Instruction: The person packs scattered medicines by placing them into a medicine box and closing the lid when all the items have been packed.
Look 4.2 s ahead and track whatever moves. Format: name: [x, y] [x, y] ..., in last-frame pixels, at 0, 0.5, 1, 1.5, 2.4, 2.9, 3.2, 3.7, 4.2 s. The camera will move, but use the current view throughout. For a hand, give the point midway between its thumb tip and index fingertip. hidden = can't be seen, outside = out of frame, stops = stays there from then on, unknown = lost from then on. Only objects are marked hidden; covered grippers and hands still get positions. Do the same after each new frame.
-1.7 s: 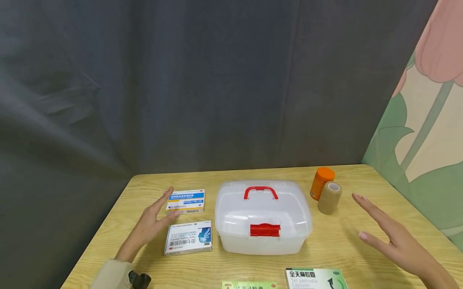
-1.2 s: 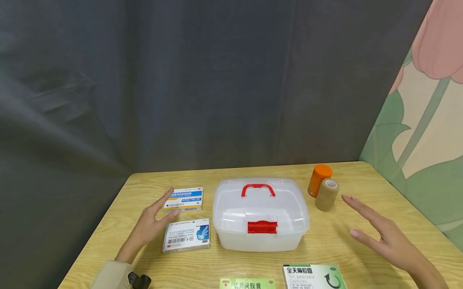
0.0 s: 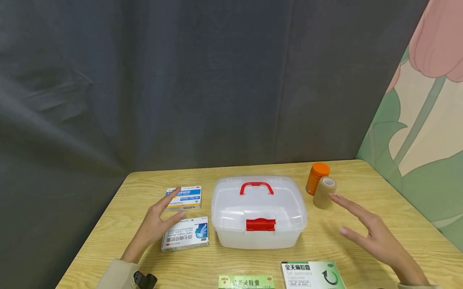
left hand: [187, 200] [191, 201] [195, 204] [198, 206] [205, 208] [208, 209] [211, 209] [213, 210] [216, 210]
right hand: [342, 213] [339, 214] [334, 217] [329, 217] [322, 216] [319, 216] [318, 216] [318, 217] [312, 217]

